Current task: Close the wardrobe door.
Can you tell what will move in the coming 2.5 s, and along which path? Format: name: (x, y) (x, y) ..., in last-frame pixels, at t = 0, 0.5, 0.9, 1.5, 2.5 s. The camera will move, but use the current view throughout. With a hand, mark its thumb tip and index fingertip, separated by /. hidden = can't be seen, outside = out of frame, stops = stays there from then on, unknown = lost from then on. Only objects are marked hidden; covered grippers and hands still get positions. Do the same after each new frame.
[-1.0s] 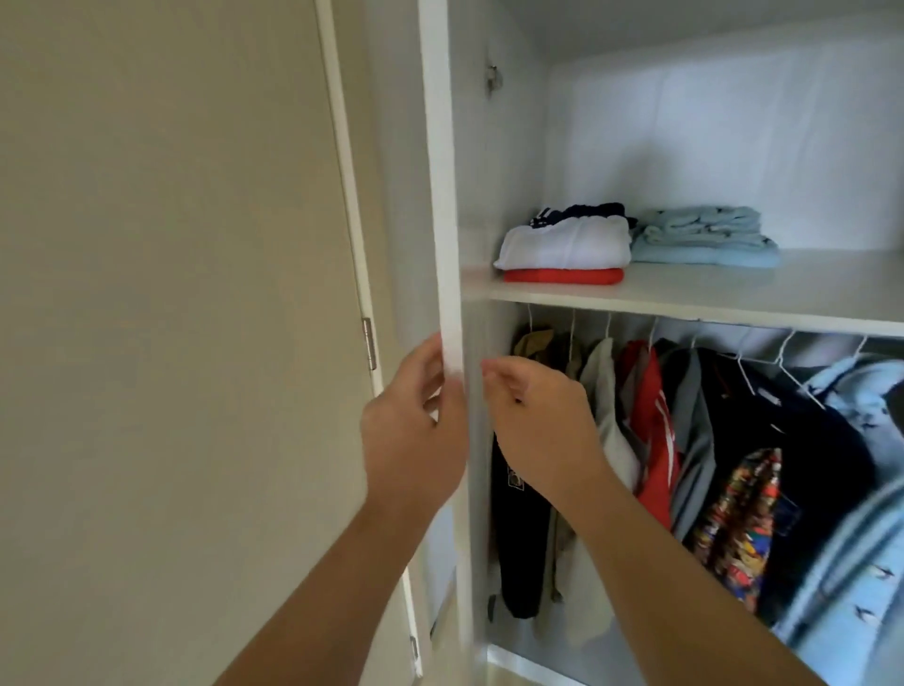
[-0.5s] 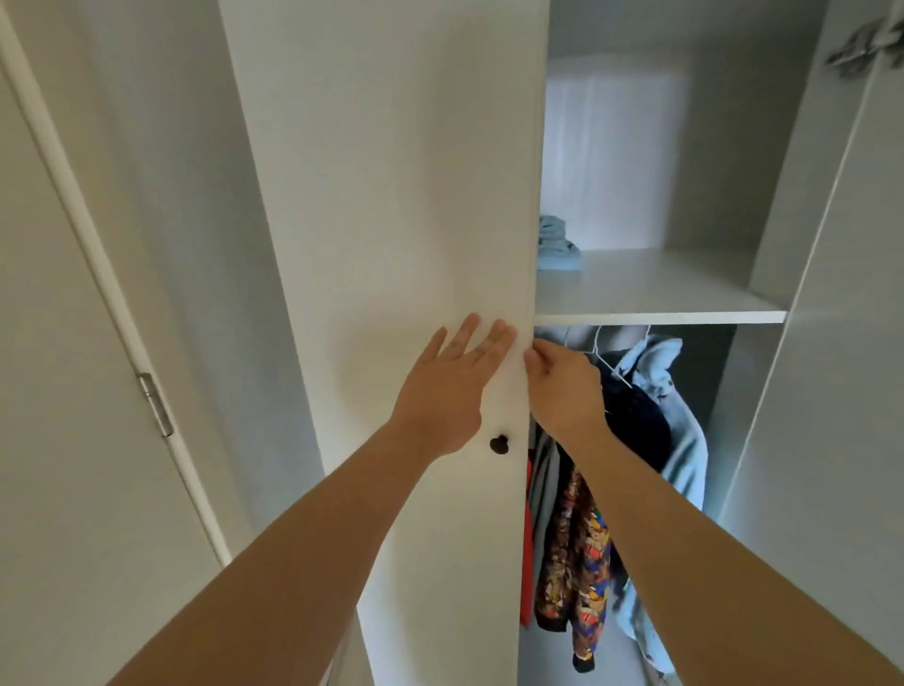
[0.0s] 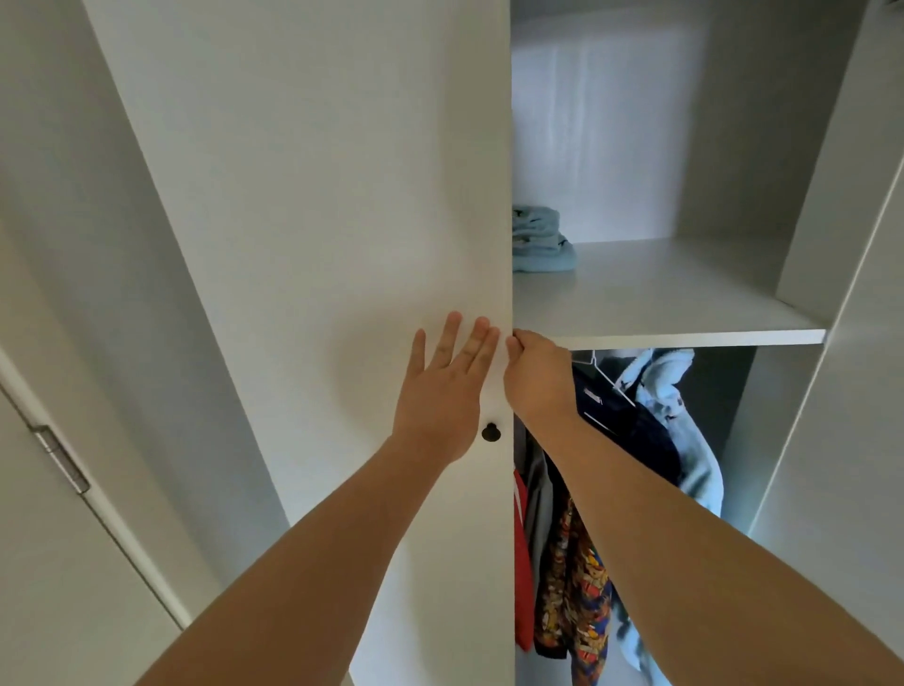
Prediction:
white wardrobe door with black knob: (360, 325) (366, 325) (445, 431) stops
white wardrobe door with black knob: (855, 438) (855, 438) (855, 438) outside (736, 348)
left hand: (455, 389)/(489, 323) (460, 397)/(488, 330) (786, 588)/(831, 580) outside (505, 366)/(542, 327)
right hand: (519, 336)/(506, 348) (565, 402)/(563, 423) outside outside (607, 408)/(579, 356)

